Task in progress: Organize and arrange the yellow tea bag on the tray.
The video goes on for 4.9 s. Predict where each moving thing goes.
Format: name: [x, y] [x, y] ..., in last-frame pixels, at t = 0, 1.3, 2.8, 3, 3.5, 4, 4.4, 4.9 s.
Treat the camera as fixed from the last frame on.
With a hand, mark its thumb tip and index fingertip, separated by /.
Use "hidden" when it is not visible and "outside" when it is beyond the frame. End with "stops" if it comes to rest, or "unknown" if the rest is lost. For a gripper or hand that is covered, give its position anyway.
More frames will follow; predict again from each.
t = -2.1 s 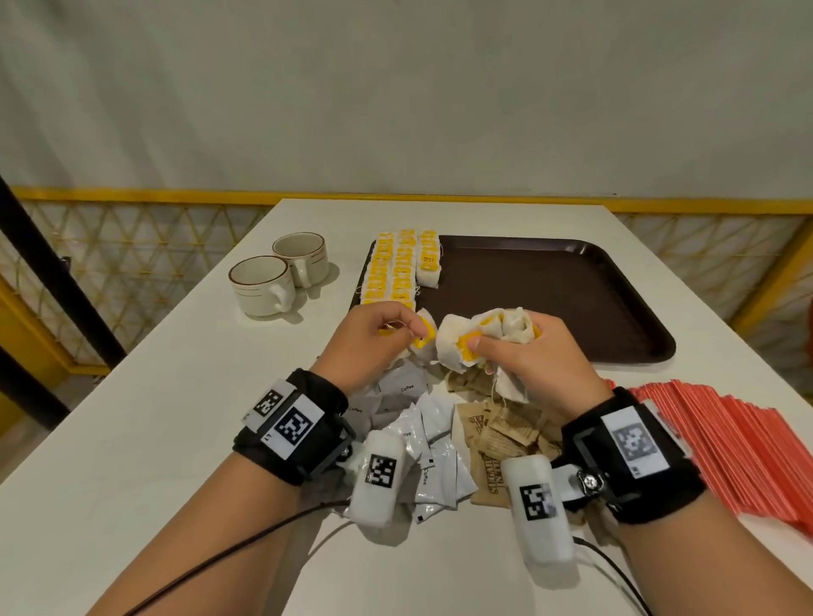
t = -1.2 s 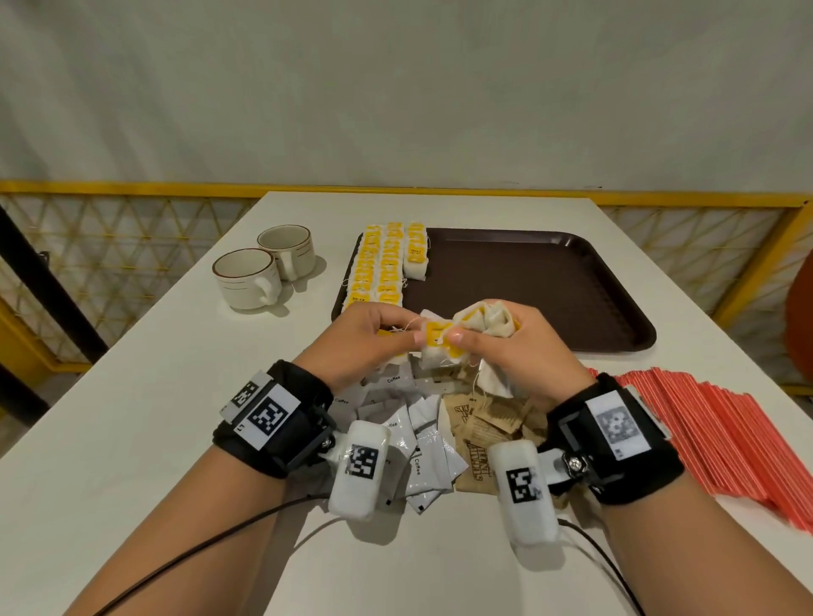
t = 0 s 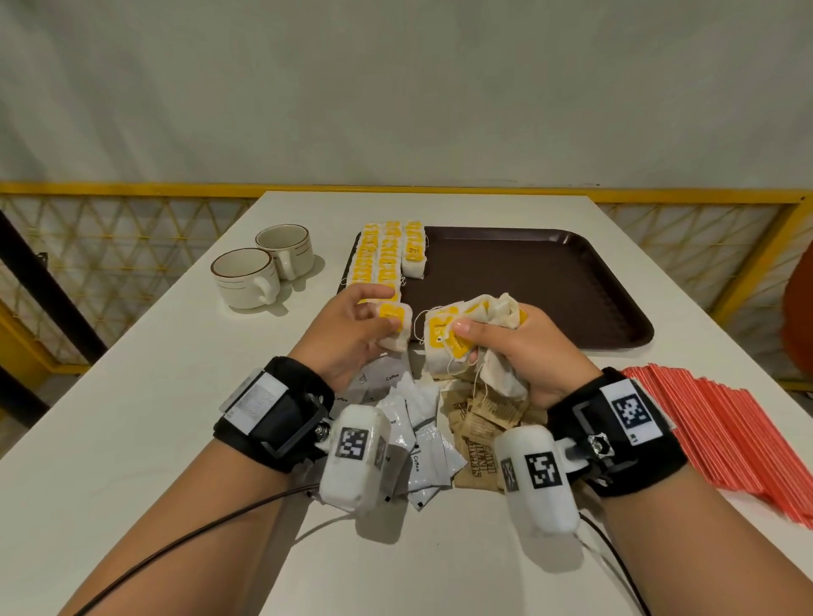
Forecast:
bunch of yellow-tag tea bags: [470, 330] [482, 319] [467, 325] [469, 323] [460, 307] [444, 295] [467, 324] [468, 326]
small stack of yellow-tag tea bags: [395, 323] [420, 323] [421, 332] [421, 328] [423, 305] [407, 296] [423, 326] [416, 315]
left hand: [395, 324]/[396, 295] [415, 308]/[417, 317] [426, 332]/[416, 335] [426, 326]/[419, 329] [430, 297]/[425, 302] [418, 286]/[414, 290] [428, 311]/[428, 317] [416, 306]/[409, 314]
right hand: [456, 328]/[450, 323] [459, 319]/[456, 309] [444, 338]/[452, 330] [445, 332]/[450, 325] [438, 307]/[441, 306] [425, 295]/[422, 296] [446, 325]/[447, 323] [441, 332]/[439, 330]

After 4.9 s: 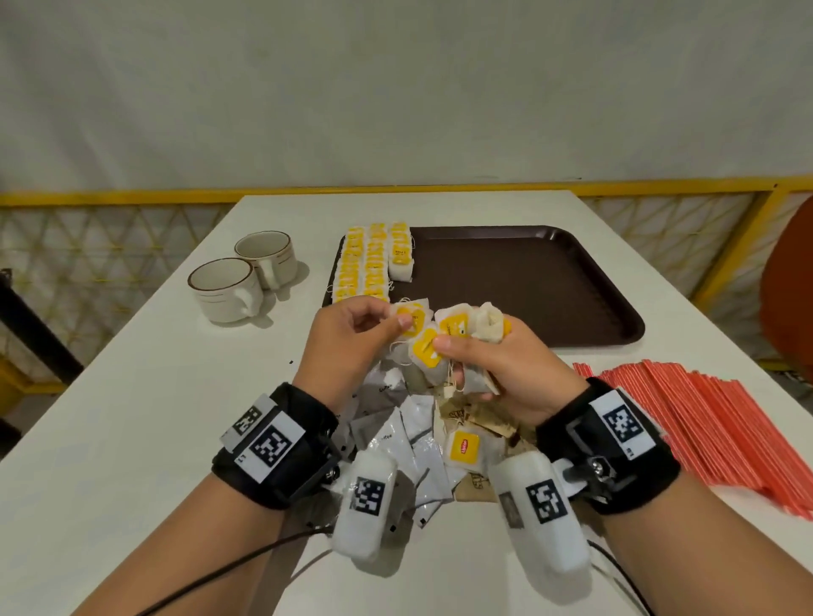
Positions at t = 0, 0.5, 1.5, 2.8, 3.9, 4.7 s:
bunch of yellow-tag tea bags: [462, 334] [462, 331] [464, 331] [466, 326] [455, 330] [460, 317]
small stack of yellow-tag tea bags: [408, 324] [415, 334] [428, 336] [427, 329] [417, 335] [422, 331]
left hand: [407, 315]/[400, 323] [421, 320]/[421, 319] [431, 335]/[429, 327] [439, 337]/[413, 285] [413, 336]/[417, 341] [407, 318]/[406, 293]
right hand: [435, 342]/[433, 340] [440, 321]/[428, 316] [442, 338]/[439, 327] [443, 318]/[435, 314] [424, 346]/[422, 321] [420, 330]/[432, 329]

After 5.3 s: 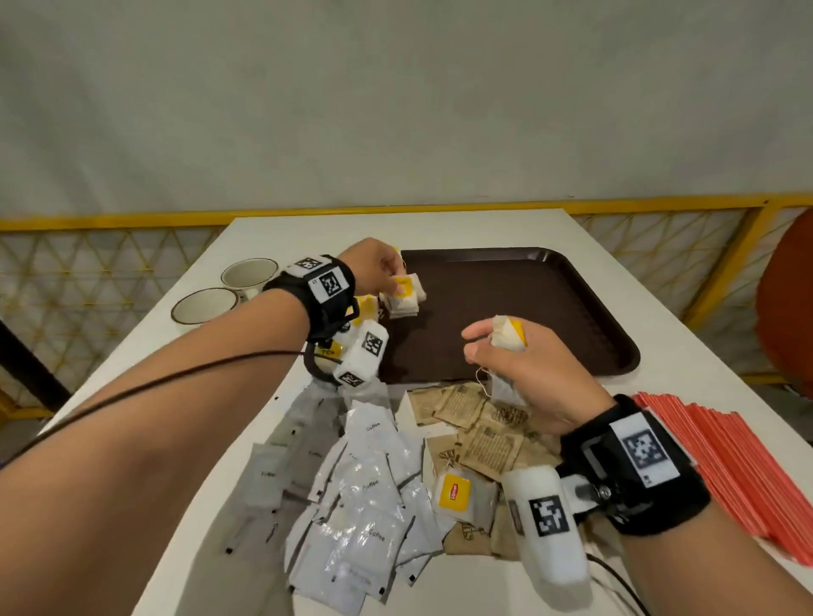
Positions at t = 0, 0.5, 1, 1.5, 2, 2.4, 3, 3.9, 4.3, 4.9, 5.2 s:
bunch of yellow-tag tea bags: [507, 343] [508, 345] [491, 376] [493, 376] [453, 365] [428, 366] [407, 354] [405, 375] [396, 374] [358, 362] [354, 356]
small stack of yellow-tag tea bags: [404, 293] [392, 323] stops
tea bag with red-logo yellow tag: [461, 495] [461, 495] [465, 494] [451, 446] [408, 381] [396, 382] [390, 385] [397, 398] [390, 400] [354, 387] [351, 381]
yellow-tag tea bag: hidden hidden hidden hidden [467, 389] [429, 412] [429, 412] [429, 412] [429, 412] [431, 398] [438, 400]
left hand: [400, 289]/[400, 280] [389, 290]/[393, 266] [455, 496]/[467, 453] [450, 435]/[455, 416] [401, 372]/[385, 357] [386, 375]/[394, 366] [391, 348]/[400, 352] [391, 370]/[383, 359] [390, 380]/[385, 354] [350, 365]/[343, 350] [345, 357]/[335, 344]
right hand: [465, 347]/[462, 334] [467, 349]/[464, 333] [457, 345]/[456, 348] [477, 329]/[465, 342] [455, 356]/[443, 351] [439, 357]/[425, 352] [419, 363]/[416, 357] [405, 385]/[390, 345] [413, 364]/[404, 338] [434, 417]/[419, 390] [428, 385]/[419, 372]

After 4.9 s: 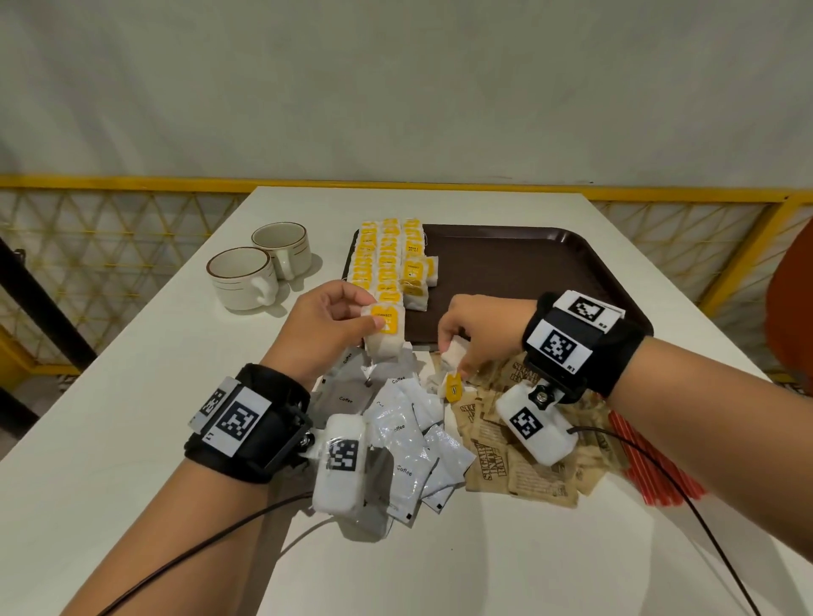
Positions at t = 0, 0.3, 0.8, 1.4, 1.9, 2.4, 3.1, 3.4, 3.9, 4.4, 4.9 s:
bunch of yellow-tag tea bags: [385, 321] [381, 316] [396, 317] [393, 321] [419, 300] [419, 310] [420, 301] stops
small stack of yellow-tag tea bags: [414, 292] [414, 292] [414, 292] [414, 292] hidden hidden [413, 271] stops
yellow-tag tea bag: [455, 356] [463, 356] [418, 343] hidden hidden hidden hidden hidden hidden hidden hidden
yellow-tag tea bag: [434, 380] [434, 380] [434, 380] [446, 381] [443, 310] [422, 317] stops
left hand: [380, 321]/[375, 306] [376, 314]/[367, 301] [393, 315]/[382, 307] [390, 317]/[389, 304] [425, 291]/[425, 286] [419, 289]/[420, 287] [399, 263]/[402, 256] [412, 267]/[406, 264] [410, 264]/[407, 261] [411, 270]/[410, 265] [409, 263]/[407, 260]
right hand: [455, 376]/[441, 352] [452, 345]/[444, 333] [423, 340]/[419, 335] [452, 405]/[446, 370] [449, 306]/[450, 299] [427, 307]/[427, 304] [447, 283]/[435, 265] [442, 269]/[443, 268] [432, 264]/[432, 261] [426, 275]/[431, 258] [445, 265]/[441, 261]

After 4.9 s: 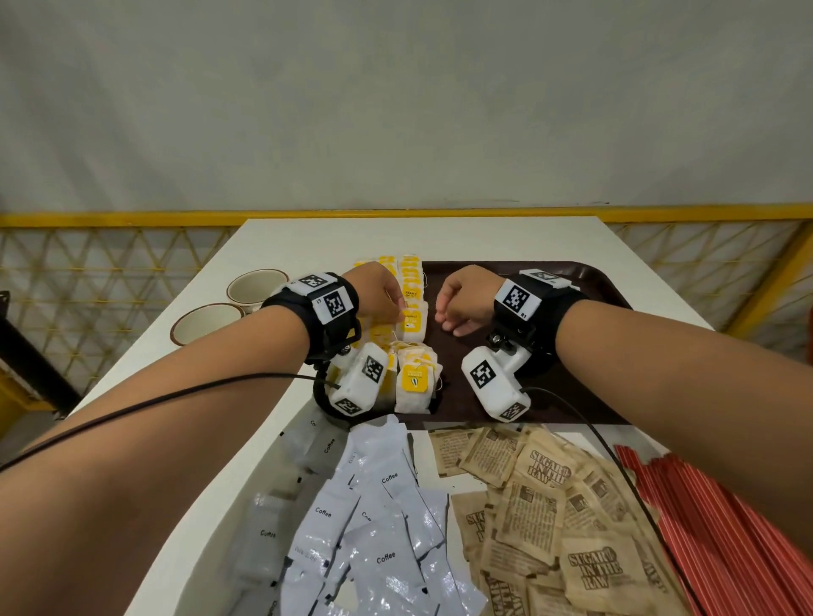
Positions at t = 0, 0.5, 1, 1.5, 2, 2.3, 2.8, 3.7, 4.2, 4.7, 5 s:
left hand: [405, 316]/[403, 312] [405, 294]/[399, 294] [401, 292]/[392, 294] [406, 303]/[396, 304] [398, 299]/[392, 299] [380, 318]/[399, 320] [407, 332]/[401, 330] [408, 322]/[405, 327] [410, 315]/[402, 317] [394, 328]/[395, 333] [409, 357]/[404, 362]
right hand: [446, 316]/[441, 314] [419, 333]/[423, 327] [420, 324]/[427, 320] [423, 326]/[421, 319] [415, 344]/[425, 337] [419, 343]/[424, 333] [446, 353]/[443, 341] [418, 344]/[423, 327] [427, 365]/[432, 348] [417, 361]/[431, 352] [428, 378]/[428, 356]

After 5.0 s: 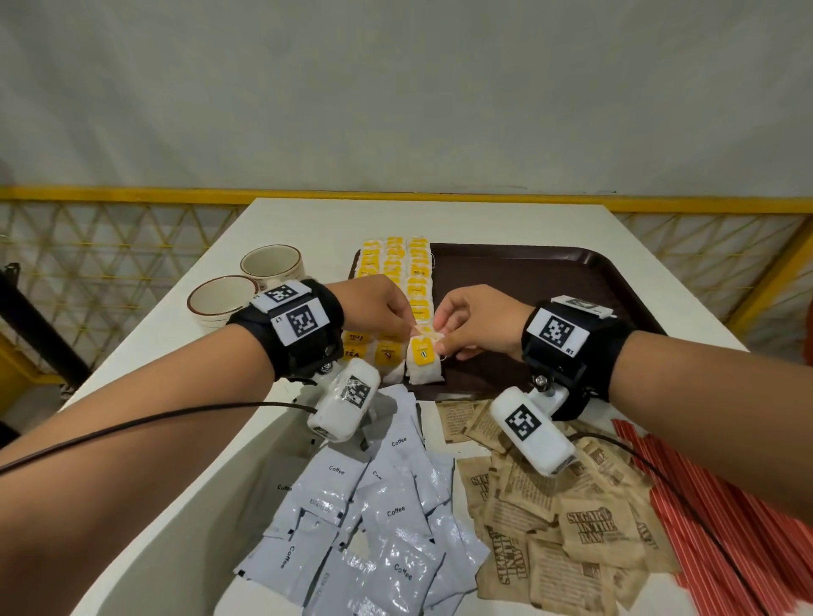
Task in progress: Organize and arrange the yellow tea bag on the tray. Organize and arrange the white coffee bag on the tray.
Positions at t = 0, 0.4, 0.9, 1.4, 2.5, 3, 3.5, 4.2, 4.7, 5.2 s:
white coffee sachet: [398, 413] [398, 413] [398, 413] [398, 413] [398, 413] [398, 413] [398, 413] [398, 413] [398, 413] [382, 419]
left hand: [418, 332]/[413, 336] [417, 317]/[405, 327] [417, 319]/[414, 323] [397, 322]/[392, 320] [365, 315]/[365, 312] [376, 327]/[373, 321] [369, 317]/[357, 282] [374, 294]/[369, 286] [326, 433]/[341, 390] [334, 481]/[359, 420]
right hand: [437, 352]/[437, 331] [422, 358]/[426, 342] [422, 379]/[416, 369] [422, 380]/[429, 364] [451, 339]/[435, 320] [421, 375]/[425, 359] [421, 336]/[419, 330] [420, 311]/[422, 296] [393, 452]/[353, 375] [392, 422]/[369, 393]

